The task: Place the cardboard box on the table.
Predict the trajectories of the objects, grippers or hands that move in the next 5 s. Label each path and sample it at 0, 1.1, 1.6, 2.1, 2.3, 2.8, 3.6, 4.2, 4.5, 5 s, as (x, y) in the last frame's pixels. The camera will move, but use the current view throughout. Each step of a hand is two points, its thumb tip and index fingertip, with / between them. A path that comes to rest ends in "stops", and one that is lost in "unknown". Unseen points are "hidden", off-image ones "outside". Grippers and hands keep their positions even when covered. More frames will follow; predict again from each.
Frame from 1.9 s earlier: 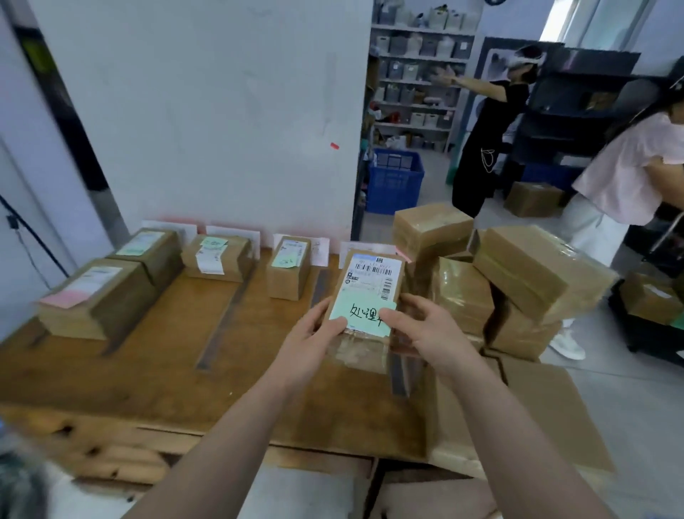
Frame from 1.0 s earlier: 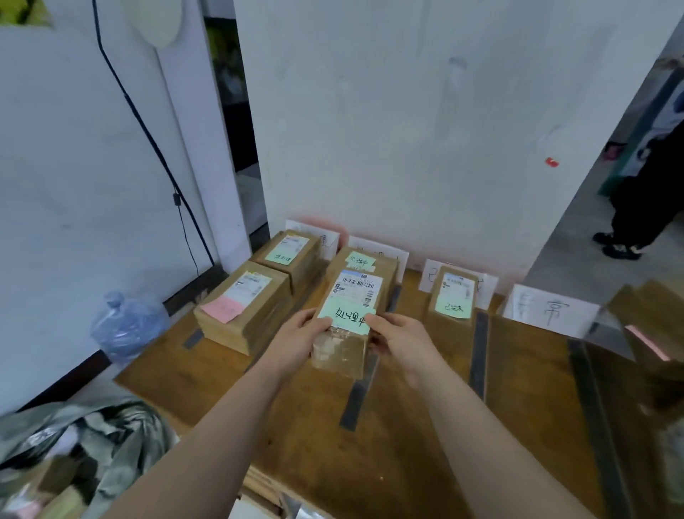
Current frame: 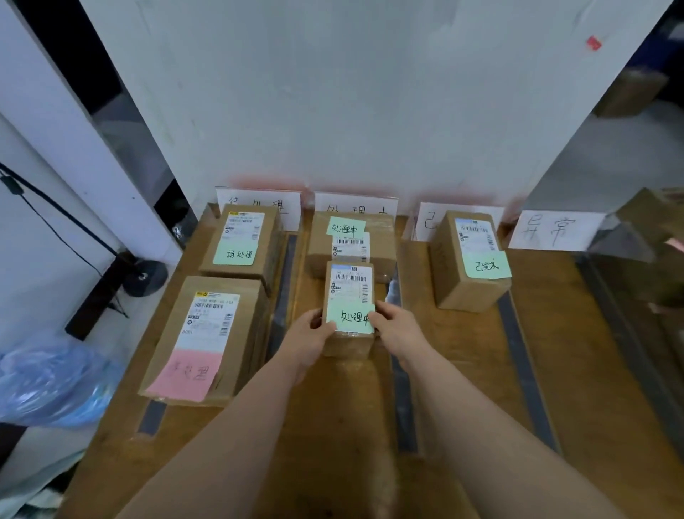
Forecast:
left hand: (336, 323)/(328, 310) (479, 335)/(472, 297) outside outside outside outside outside outside outside outside
right hand: (369, 313)/(371, 303) (540, 363)/(544, 329) outside outside outside outside outside outside outside outside

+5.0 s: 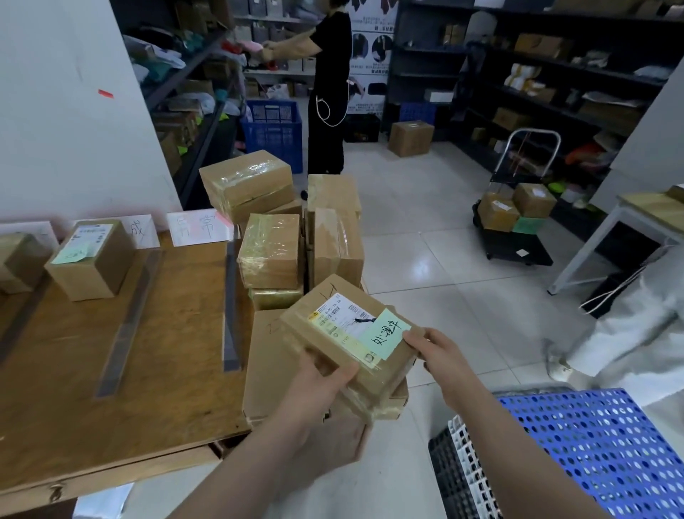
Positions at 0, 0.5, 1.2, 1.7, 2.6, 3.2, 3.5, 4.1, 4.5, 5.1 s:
large cardboard box with green 处理中 note and black mark: (348, 340) (348, 329) outside outside outside outside stops
left hand: (358, 365)/(333, 343) (336, 358)/(315, 313) outside outside outside outside outside outside (159, 382)/(182, 342) (326, 353)/(334, 326)
right hand: (404, 332)/(404, 339) (388, 342)/(399, 340) outside outside outside outside outside (21, 371)/(66, 342) (237, 407)/(268, 379) (383, 378)/(401, 372)

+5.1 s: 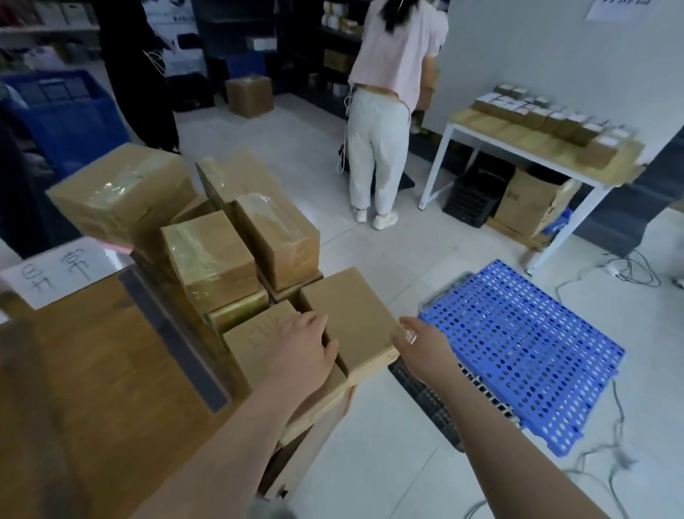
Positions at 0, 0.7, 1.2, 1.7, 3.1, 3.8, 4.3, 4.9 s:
cardboard box with green 已完成 note: (353, 319) (360, 319) (377, 309) (375, 310) (320, 295) outside outside outside
left hand: (336, 336)/(325, 309) (360, 328)/(334, 306) (377, 318)/(346, 292) (371, 307)/(342, 308) (339, 328)/(277, 298) outside outside outside
right hand: (393, 332)/(400, 319) (387, 311)/(381, 323) (405, 298)/(392, 308) (398, 311)/(397, 321) (365, 289)/(357, 269) outside outside outside

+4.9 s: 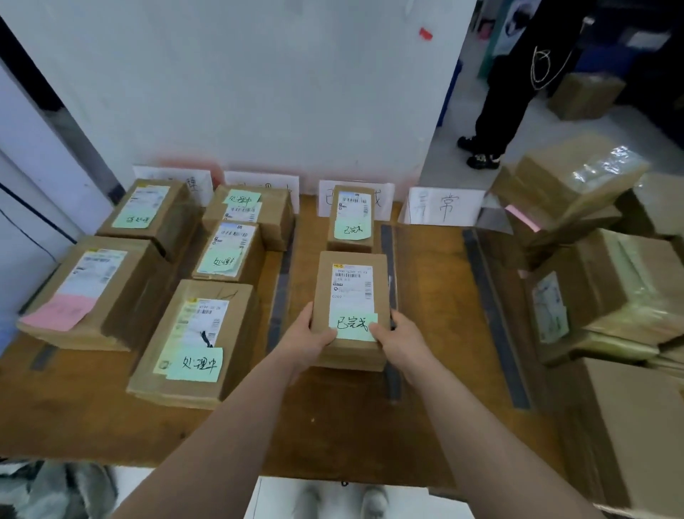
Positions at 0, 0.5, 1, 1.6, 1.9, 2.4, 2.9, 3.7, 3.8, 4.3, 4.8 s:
cardboard box marked 2716 with green 已完成 note: (625, 433) (625, 433) (625, 433) (625, 433) (651, 446) (660, 460) (680, 488) (679, 464) outside (672, 393) (437, 368)
left hand: (338, 328)/(316, 298) (332, 324)/(317, 297) (365, 298)/(355, 265) (659, 446)/(641, 389) (680, 487)/(643, 440) outside/(638, 445) outside outside outside outside (445, 455)/(406, 405)
right hand: (373, 322)/(376, 310) (368, 319)/(377, 303) (415, 312)/(430, 285) outside outside outside outside outside outside outside (555, 463)/(567, 420)

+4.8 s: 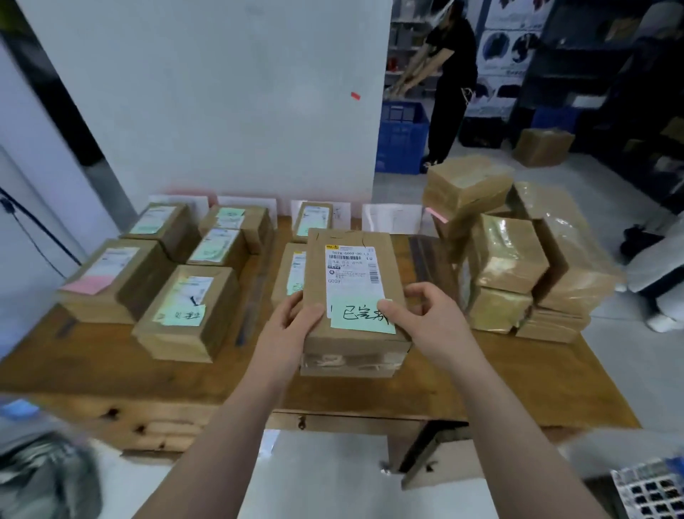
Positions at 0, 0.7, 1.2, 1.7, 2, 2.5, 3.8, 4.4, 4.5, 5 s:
cardboard box marked 2716 with green 已完成 note: (354, 303) (307, 360) (301, 356) (298, 354) (286, 350) stops
cardboard box marked 2613 with green 异常 note: (575, 265) (575, 265) (575, 265) (575, 265) (575, 265) (575, 265) (587, 276) (611, 312) (621, 318) (630, 336)
left hand: (320, 302)/(307, 289) (269, 359)/(274, 351) (263, 360)/(266, 345) (265, 336)/(267, 325) (313, 304)/(313, 284) (512, 273)/(501, 248) (629, 266)/(569, 252) outside/(585, 292) outside/(594, 300) (633, 348)/(608, 321)
right hand: (379, 299)/(400, 290) (311, 364)/(331, 354) (303, 365)/(322, 355) (309, 346)/(329, 329) (368, 320)/(387, 300) (567, 301)/(577, 284) (641, 274)/(622, 272) (681, 330)/(665, 320) outside/(671, 323) outside/(677, 321)

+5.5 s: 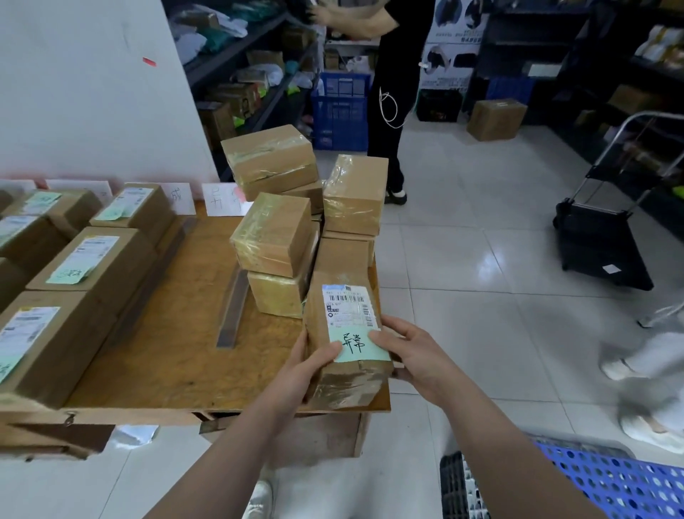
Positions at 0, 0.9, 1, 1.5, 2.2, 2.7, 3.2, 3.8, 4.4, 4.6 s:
cardboard box marked 2613 with green 异常 note: (347, 338) (195, 308) (171, 297) (138, 259) (202, 218) (216, 219) stops
left hand: (343, 347)/(322, 323) (148, 306)/(178, 310) (115, 294)/(154, 297) (89, 243)/(119, 252) (175, 206)/(180, 204) (191, 210)/(196, 208) (189, 206)/(192, 205) (184, 185)/(194, 174) (264, 233)/(252, 218) (269, 239)/(247, 228)
right hand: (366, 334)/(370, 317) (193, 295)/(216, 282) (166, 284)/(191, 278) (131, 244)/(146, 247) (201, 208)/(210, 208) (213, 210)/(223, 209) (209, 207)/(223, 205) (211, 188)/(230, 176) (293, 238)/(289, 227) (302, 254)/(290, 241)

